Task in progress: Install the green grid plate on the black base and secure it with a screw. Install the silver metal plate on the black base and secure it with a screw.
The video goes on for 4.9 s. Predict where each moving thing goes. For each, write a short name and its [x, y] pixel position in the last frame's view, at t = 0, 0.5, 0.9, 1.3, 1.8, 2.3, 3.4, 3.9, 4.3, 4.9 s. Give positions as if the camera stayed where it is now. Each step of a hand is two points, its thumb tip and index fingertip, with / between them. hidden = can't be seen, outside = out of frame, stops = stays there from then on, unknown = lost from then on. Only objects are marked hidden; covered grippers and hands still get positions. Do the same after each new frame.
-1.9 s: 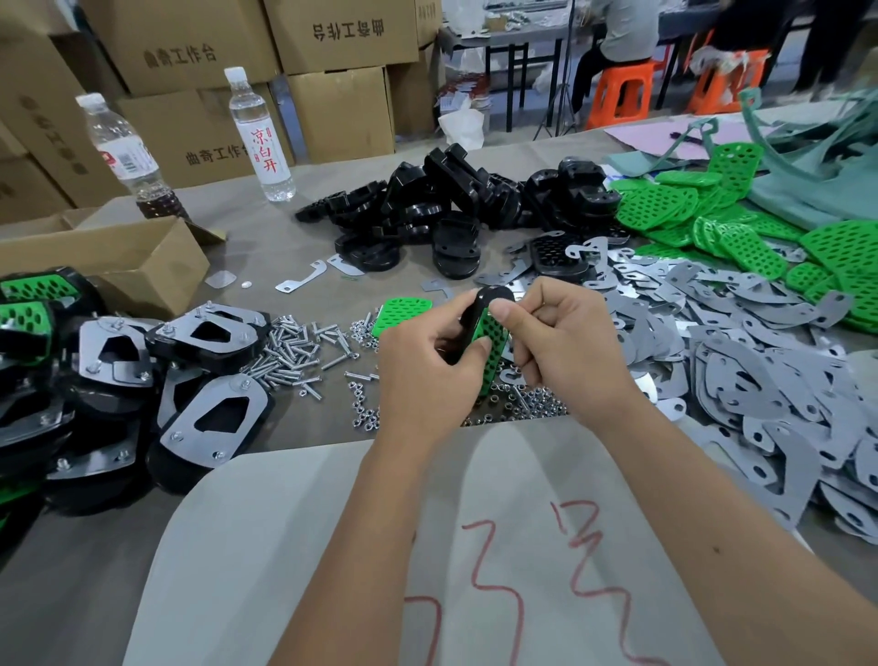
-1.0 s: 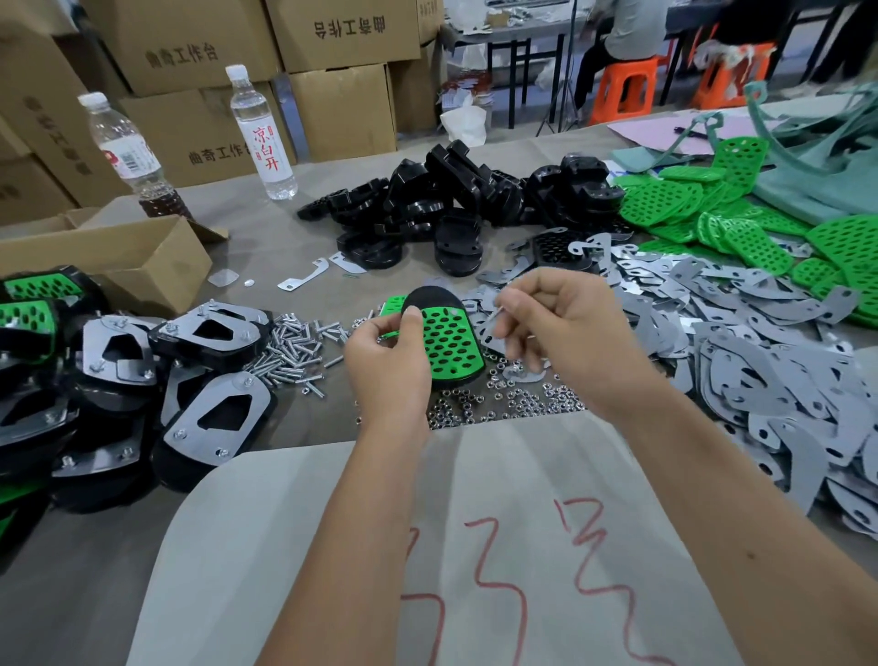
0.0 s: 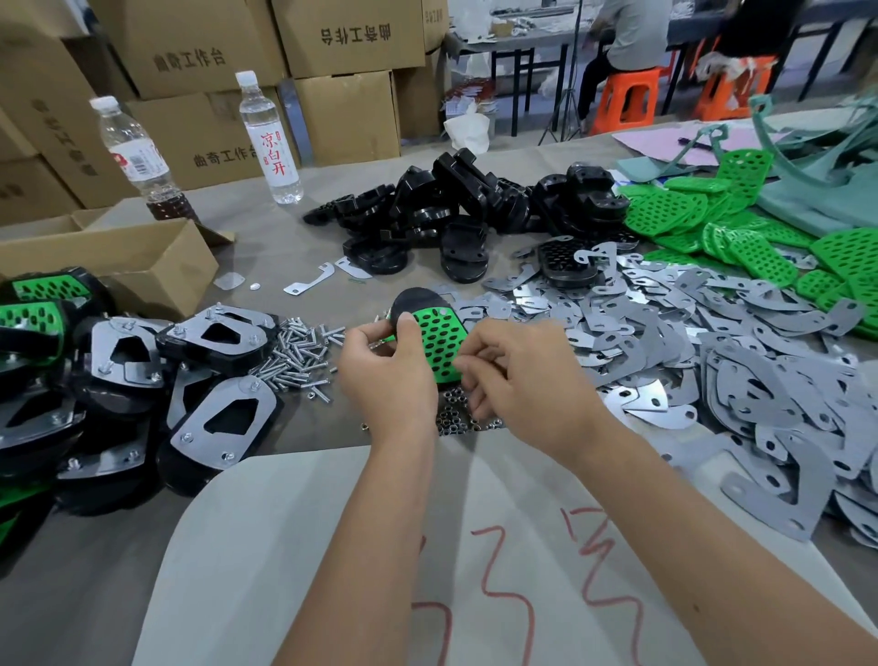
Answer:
black base with green grid plate: [429, 336] [440, 315] [458, 313] [442, 337] [434, 341] [485, 341] [461, 340] [444, 334] [444, 334] [468, 338]
silver hooked metal plate: hidden hidden hidden hidden hidden hidden [566, 242] [462, 326] [463, 327] [488, 332]
left hand: [400, 311]/[396, 322] [402, 302]/[401, 317] [419, 307]/[438, 316] [455, 329]/[460, 317] [450, 344]/[447, 325] [507, 352]/[496, 317] [470, 342]/[465, 313] [445, 334]/[425, 327] [444, 334]/[425, 323] [484, 365]/[456, 323]
right hand: [468, 359]/[471, 373] [462, 341]/[458, 343] [482, 335]/[489, 304] [491, 367]/[471, 337] [582, 310]/[587, 296] [592, 309]/[603, 298] [592, 234]/[576, 247] [478, 343]/[481, 354] [476, 348]/[484, 373] [489, 340]/[508, 369]

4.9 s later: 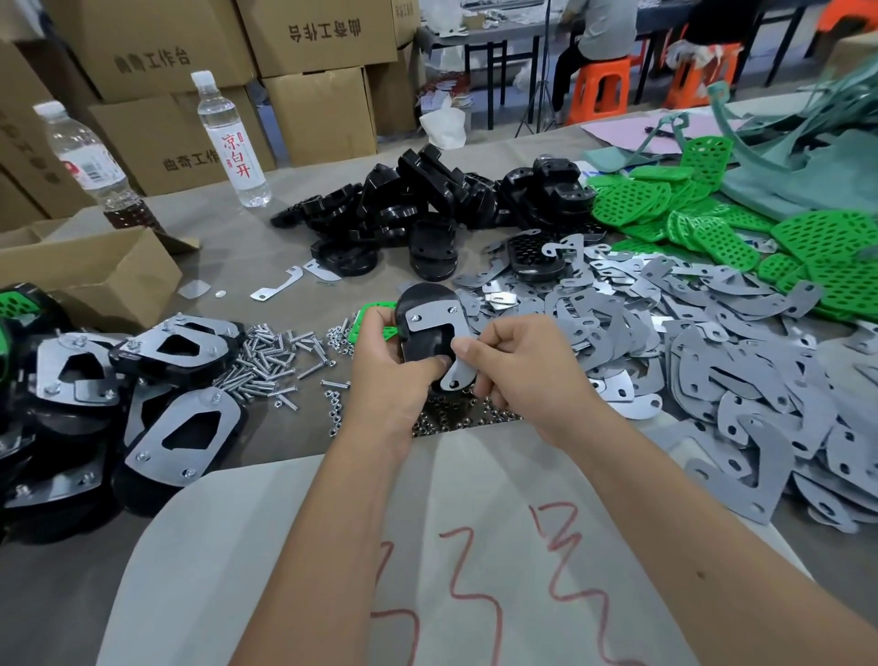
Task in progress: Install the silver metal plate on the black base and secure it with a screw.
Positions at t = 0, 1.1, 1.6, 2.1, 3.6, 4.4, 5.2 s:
black base with green grid plate: [435, 338] [440, 334] [456, 337] [504, 307] [488, 325] [474, 334] [478, 338]
silver hooked metal plate: [454, 331] [456, 328] [471, 334] [516, 307] [508, 349] [495, 358] [497, 362]
left hand: [452, 365]/[422, 323] [448, 341]/[439, 310] [446, 320]/[450, 321] [458, 329]/[446, 307] [455, 332]/[463, 342] [450, 339]/[437, 351] [466, 336]/[440, 355]
right hand: [455, 339]/[475, 368] [450, 339]/[495, 362] [462, 345]/[465, 319] [509, 296]/[507, 288] [491, 304]/[492, 311] [481, 313]/[484, 325] [477, 318]/[487, 331]

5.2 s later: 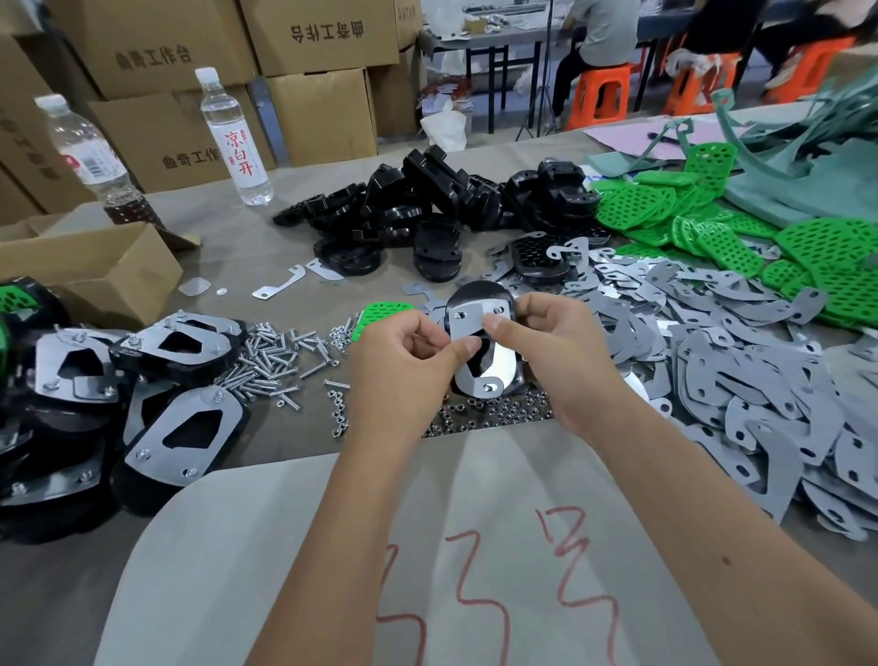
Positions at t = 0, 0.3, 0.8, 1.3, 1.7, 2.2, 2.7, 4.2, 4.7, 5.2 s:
black base with green grid plate: [484, 339] [475, 337] [404, 329] [396, 345] [409, 352] [441, 369] [443, 369] [424, 355] [454, 356] [441, 351]
silver hooked metal plate: [503, 364] [500, 360] [438, 339] [420, 351] [432, 360] [458, 386] [460, 388] [445, 363] [478, 370] [465, 362]
silver hooked metal plate: [462, 334] [453, 338] [398, 336] [384, 348] [397, 351] [431, 354] [433, 354] [410, 351] [438, 355] [424, 349]
small silver nut: hidden hidden hidden hidden [470, 352] [461, 342] [463, 343] [435, 321] [466, 320] [453, 315]
left hand: [473, 337]/[446, 356] [472, 327]/[419, 359] [409, 311]/[398, 317] [399, 319]/[391, 322] [420, 326]/[414, 323] [454, 343]/[441, 341] [457, 350]/[442, 344] [431, 331]/[422, 331] [462, 330]/[447, 332] [435, 331]/[429, 327]
right hand: [484, 318]/[493, 332] [483, 315]/[483, 329] [472, 347]/[477, 345] [472, 399]/[479, 400] [477, 351]/[482, 354] [463, 347]/[464, 337] [466, 351]/[464, 338] [505, 286]/[497, 359] [466, 330]/[464, 321] [456, 351]/[471, 324]

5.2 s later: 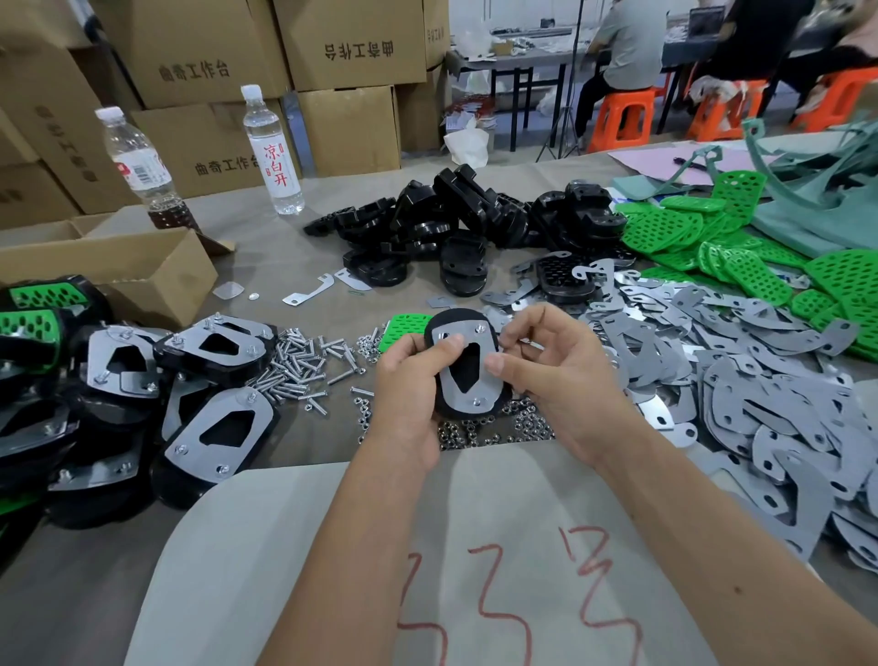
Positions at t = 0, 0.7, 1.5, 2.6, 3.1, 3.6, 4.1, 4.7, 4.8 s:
black base with green grid plate: [466, 364] [448, 358] [483, 380] [472, 392] stops
silver hooked metal plate: [490, 376] [473, 363] [501, 392] [484, 410] stops
silver hooked metal plate: [450, 361] [436, 359] [472, 367] [465, 385] [467, 388] [474, 388] [479, 377] stops
small silver nut: [480, 330] [459, 324] [511, 358] [509, 397] stops
small silver nut: hidden [495, 373] [511, 330] [487, 358] [482, 365] [492, 366] [507, 340] [492, 356] [492, 355]
left hand: [462, 344]/[455, 340] [448, 338]/[437, 339] [477, 365]/[473, 351] [487, 371]/[490, 361] stops
right hand: [484, 365]/[500, 339] [493, 375]/[507, 373] [513, 339]/[513, 330] [493, 358]/[486, 352] [487, 366]/[495, 365] [499, 372]/[493, 362] [510, 339]/[511, 343] [494, 354]/[496, 354] [495, 353]/[495, 354]

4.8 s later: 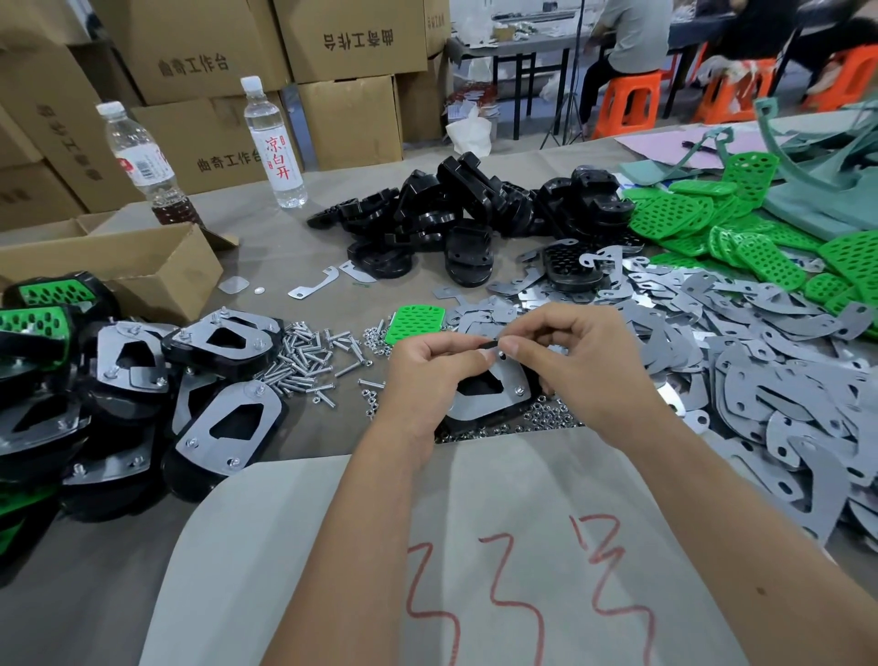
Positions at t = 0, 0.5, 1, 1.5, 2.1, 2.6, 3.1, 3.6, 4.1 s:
silver hooked metal plate: [494, 400] [493, 401] [494, 401] [496, 410] [499, 413] [496, 408] [492, 402] [488, 385] [488, 381]
silver hooked metal plate: [490, 371] [489, 374] [490, 373] [492, 383] [496, 387] [493, 381] [488, 376] [476, 359] [476, 356]
small silver nut: [520, 390] [520, 390] [518, 388] [518, 402] [522, 405] [520, 400] [515, 393] [508, 372] [508, 366]
small silver nut: [499, 345] [495, 352] [496, 350] [503, 365] [507, 365] [501, 358] [497, 354] [490, 341] [487, 337]
left hand: [495, 359]/[496, 348] [497, 361]/[499, 350] [498, 361]/[495, 351] [494, 372]/[498, 358] [500, 373]/[503, 360] [500, 369]/[501, 358] [491, 365]/[495, 354] [480, 352]/[480, 343] [478, 349]/[478, 342]
right hand: [503, 343]/[503, 344] [494, 355]/[505, 351] [498, 358]/[503, 348] [507, 369]/[496, 358] [505, 374]/[503, 363] [503, 359]/[505, 353] [499, 359]/[496, 353] [527, 305]/[498, 331] [543, 288]/[525, 346]

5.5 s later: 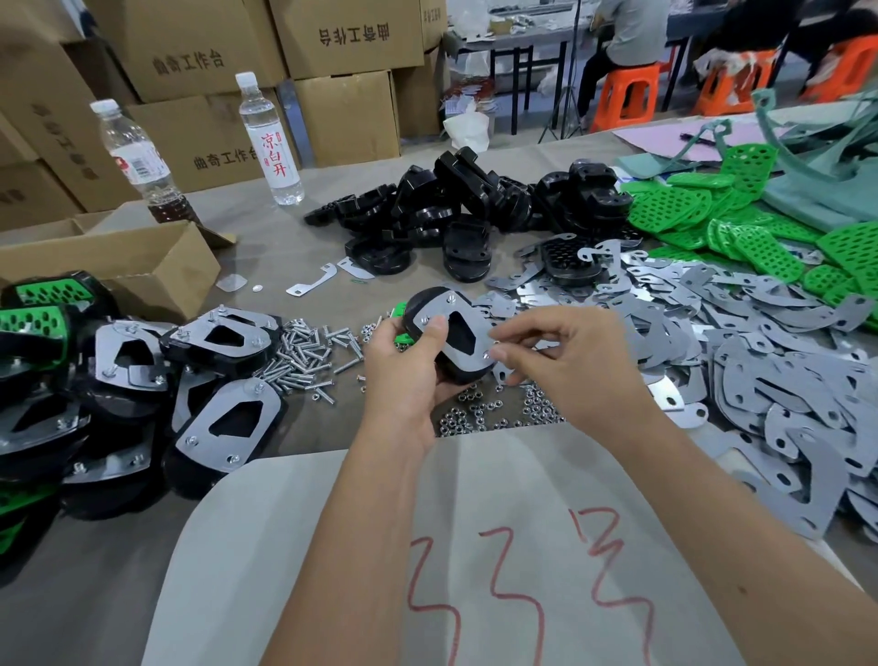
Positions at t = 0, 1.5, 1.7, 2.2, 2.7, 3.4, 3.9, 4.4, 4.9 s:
black base with green grid plate: [450, 334] [453, 326] [452, 324] [450, 323] [451, 322] [456, 315] [463, 324] [465, 321] [468, 316]
silver hooked metal plate: [476, 325] [474, 309] [475, 309] [474, 308] [474, 307] [483, 305] [488, 313] [490, 308] [493, 304]
silver hooked metal plate: [440, 335] [437, 322] [439, 321] [437, 322] [437, 321] [444, 315] [451, 322] stops
small silver nut: [450, 298] [445, 290] [448, 288] [445, 288] [447, 286] [460, 279] [470, 290] [465, 284] [465, 280]
small silver nut: [423, 321] [425, 317] [427, 315] [424, 315] [425, 314] [434, 302] stops
left hand: [444, 319]/[439, 321] [479, 341]/[455, 312] [482, 340]/[452, 311] [478, 341]/[450, 310] [477, 343]/[450, 317] [483, 336]/[455, 304] [480, 343]/[461, 313] [483, 335]/[462, 312] [489, 352]/[463, 307]
right hand: [494, 352]/[491, 334] [489, 337]/[488, 328] [495, 337]/[496, 336] [502, 334]/[491, 331] [506, 337]/[489, 340] [494, 344]/[503, 335] [497, 358]/[494, 352] [501, 350]/[490, 340] [496, 347]/[498, 339]

